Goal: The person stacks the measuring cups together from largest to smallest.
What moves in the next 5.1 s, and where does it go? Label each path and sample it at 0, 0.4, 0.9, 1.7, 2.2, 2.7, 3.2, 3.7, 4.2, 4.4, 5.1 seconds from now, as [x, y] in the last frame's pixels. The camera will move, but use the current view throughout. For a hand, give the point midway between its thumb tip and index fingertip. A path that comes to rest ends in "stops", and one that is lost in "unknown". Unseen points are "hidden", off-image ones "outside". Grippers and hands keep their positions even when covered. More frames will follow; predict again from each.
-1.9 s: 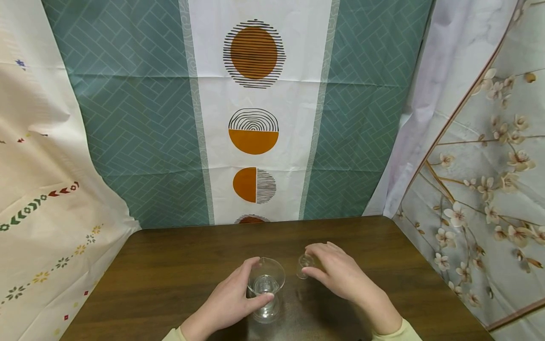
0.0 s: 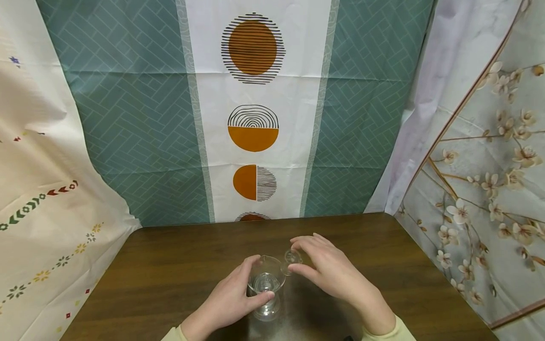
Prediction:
small clear glass measuring cup: [291, 260] [288, 260] [283, 261] [278, 262] [276, 265] [275, 268] [273, 270] [273, 272] stops
right hand: [289, 262] [285, 262] [280, 263] [275, 264] [271, 266] [271, 269] [269, 272] [269, 274] stops

